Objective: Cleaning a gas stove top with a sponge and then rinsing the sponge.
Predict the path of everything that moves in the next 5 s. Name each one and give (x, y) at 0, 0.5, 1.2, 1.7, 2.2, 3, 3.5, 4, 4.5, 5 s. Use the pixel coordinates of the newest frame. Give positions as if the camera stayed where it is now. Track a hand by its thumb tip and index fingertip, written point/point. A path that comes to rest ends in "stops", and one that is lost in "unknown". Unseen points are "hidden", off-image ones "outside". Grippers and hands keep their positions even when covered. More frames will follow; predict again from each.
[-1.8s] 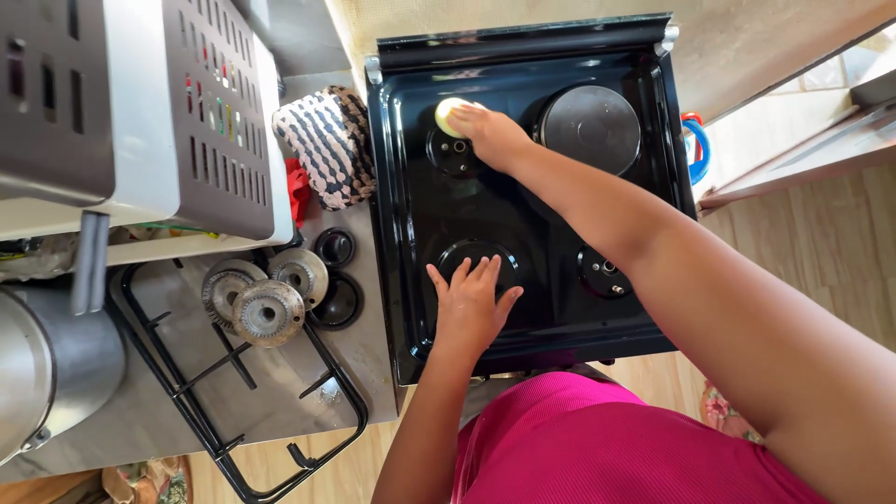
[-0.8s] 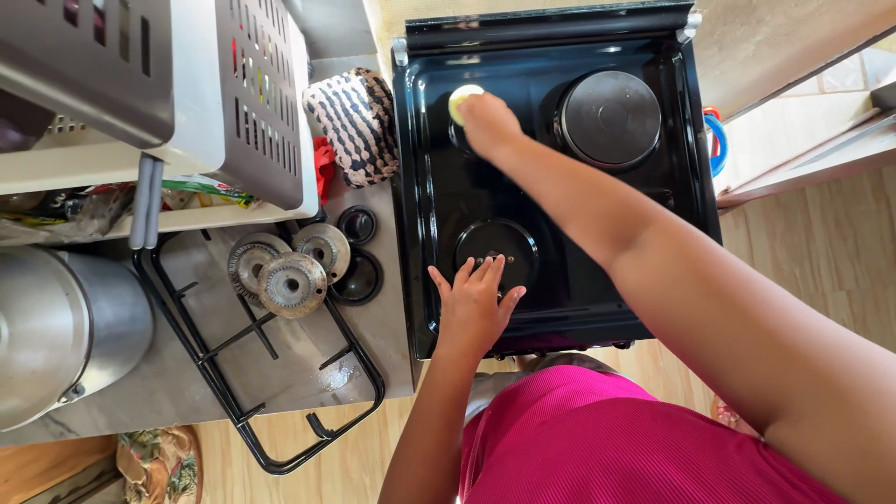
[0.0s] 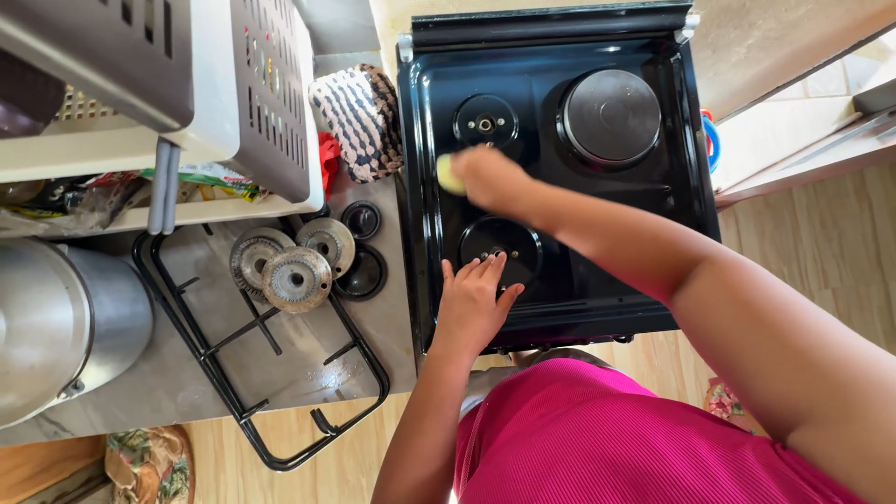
round yellow sponge: (451, 174) (402, 174) (419, 315) (463, 330) (573, 296) (489, 207) (469, 201) (523, 235) (532, 283) (482, 233)
left hand: (518, 286)/(499, 254) (450, 297)/(441, 284) (392, 293)/(385, 285) (412, 295)/(405, 284) (416, 304)/(411, 293) (411, 307)/(405, 298) (435, 302)/(431, 293) (437, 307)/(433, 298) (444, 299)/(441, 290) (433, 306)/(429, 297)
right hand: (460, 175)/(460, 181) (418, 204)/(387, 179) (438, 359)/(406, 324) (483, 356)/(452, 331) (595, 300)/(571, 293) (507, 236)/(477, 211) (494, 213)/(465, 203) (548, 257)/(513, 246) (539, 277)/(522, 272) (484, 230)/(479, 220)

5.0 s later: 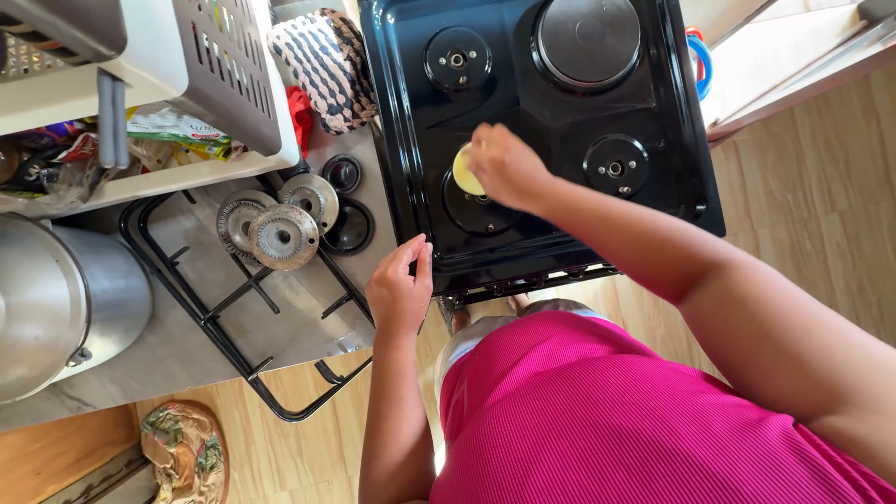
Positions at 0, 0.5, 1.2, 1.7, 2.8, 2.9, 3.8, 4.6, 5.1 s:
round yellow sponge: (470, 168) (503, 199) (440, 188) (433, 203) (486, 145) (490, 126) (533, 162) (533, 227) (571, 230)
left hand: (427, 247)/(422, 239) (430, 248)/(426, 241) (426, 253)/(422, 244) (420, 254)/(415, 246) (438, 253)/(435, 243) (438, 254)/(435, 244) (446, 252)/(444, 242) (452, 252)/(450, 242) (456, 252)/(454, 242)
right hand: (472, 164)/(466, 154) (512, 214)/(491, 203) (452, 205)/(435, 194) (440, 223)/(427, 214) (499, 164)/(479, 141) (501, 146)/(474, 127) (537, 178)/(526, 161) (545, 245)/(529, 237) (571, 250)/(558, 239)

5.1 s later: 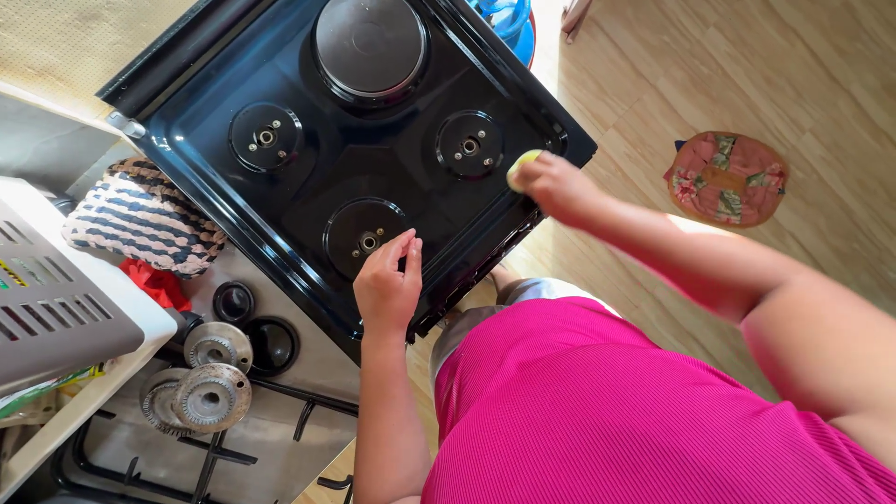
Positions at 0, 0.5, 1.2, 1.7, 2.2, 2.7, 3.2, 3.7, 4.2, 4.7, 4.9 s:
round yellow sponge: (525, 171) (459, 151) (524, 167) (530, 172) (515, 168) (475, 99) (528, 189) (478, 76) (524, 189) (476, 253) (530, 165)
left hand: (416, 241)/(411, 232) (419, 245)/(415, 236) (423, 245)/(419, 234) (426, 243)/(421, 234) (421, 245)/(415, 235) (426, 244)/(422, 234) (424, 250)/(420, 241) (430, 251)/(425, 242) (439, 250)/(436, 240) stops
right hand: (533, 190)/(515, 185) (473, 166)/(455, 160) (536, 185)/(509, 175) (550, 167)/(524, 170) (536, 163)/(513, 167) (499, 100)/(465, 91) (555, 205)/(519, 198) (496, 105)/(462, 78) (526, 211)/(517, 191) (487, 256)/(476, 249) (556, 163)/(536, 151)

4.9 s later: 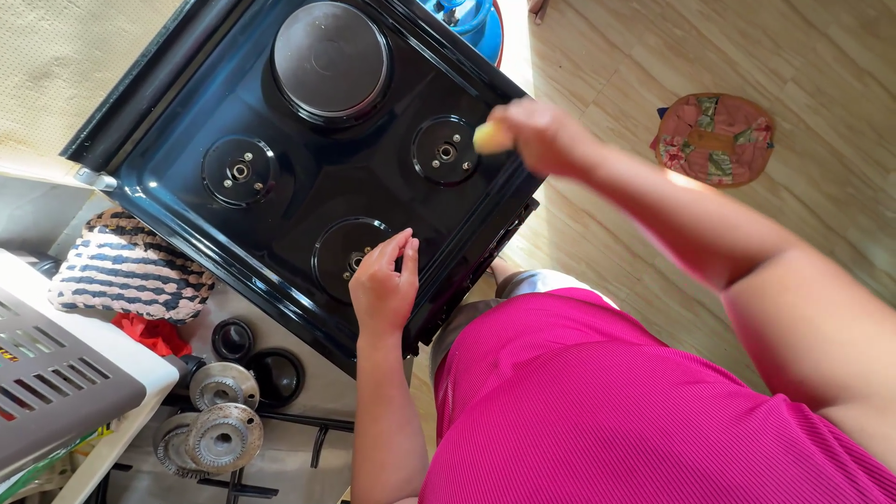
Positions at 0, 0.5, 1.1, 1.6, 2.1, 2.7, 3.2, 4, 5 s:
round yellow sponge: (491, 137) (534, 127) (458, 226) (376, 330) (415, 254) (391, 288) (384, 302) (320, 76) outside
left hand: (415, 242)/(409, 231) (418, 245)/(413, 234) (392, 253)/(386, 243) (332, 284)/(324, 274) (290, 302)/(280, 291) (297, 307)/(287, 299) (303, 306)/(296, 298) (313, 251)/(307, 243) (325, 193)/(319, 187)
right hand: (518, 130)/(494, 122) (551, 158)/(524, 152) (467, 248)/(445, 233) (392, 344)/(366, 344) (409, 239)/(392, 229) (419, 293)/(392, 299) (407, 309)/(384, 316) (345, 78)/(324, 81) outside

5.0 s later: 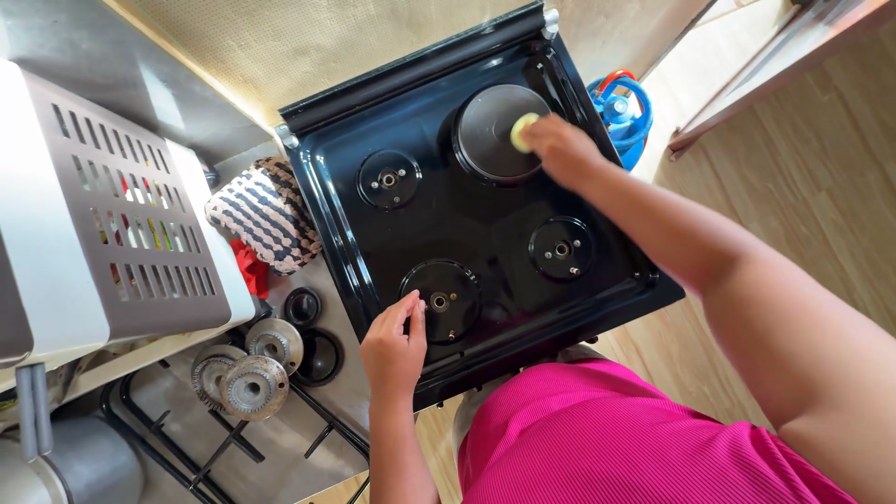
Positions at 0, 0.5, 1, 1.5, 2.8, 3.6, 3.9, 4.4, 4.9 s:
round yellow sponge: (526, 133) (479, 158) (520, 59) (496, 139) outside outside (557, 6) (433, 38) (341, 57)
left hand: (419, 303)/(416, 293) (426, 299)/(423, 291) (426, 302)/(421, 294) (431, 300)/(427, 291) (424, 302)/(421, 294) (423, 305)/(419, 296) (423, 304)/(419, 295) (395, 320)/(392, 312) (372, 334)/(370, 327)
right hand: (539, 148)/(519, 138) (505, 175)/(475, 166) (526, 67)/(516, 60) (516, 151)/(490, 144) outside outside (558, 3)/(568, 3) (430, 37)/(440, 37) (332, 56)/(348, 58)

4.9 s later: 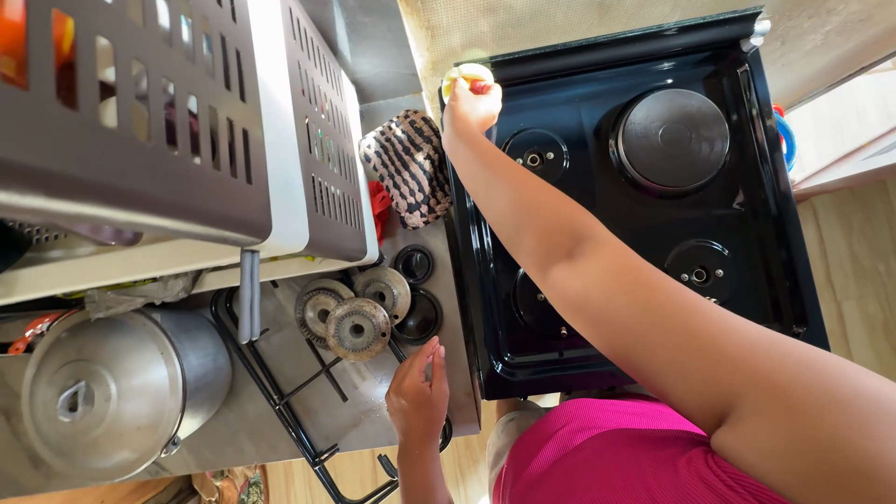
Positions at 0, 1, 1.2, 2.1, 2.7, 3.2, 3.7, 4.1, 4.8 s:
round yellow sponge: (466, 81) (539, 82) (560, 70) (758, 94) (696, 78) (753, 83) (508, 297) outside outside
left hand: (438, 349)/(435, 341) (486, 342)/(480, 333) (497, 340)/(490, 332) (583, 324)/(576, 316) (561, 345)/(554, 337) (567, 377)/(561, 368) (469, 492)/(467, 475) outside outside
right hand: (459, 79)/(472, 83) (544, 103)/(533, 94) (573, 93)/(562, 82) (768, 105)/(754, 93) (707, 81)/(691, 75) (756, 81)/(756, 68) (531, 296)/(517, 299) outside outside

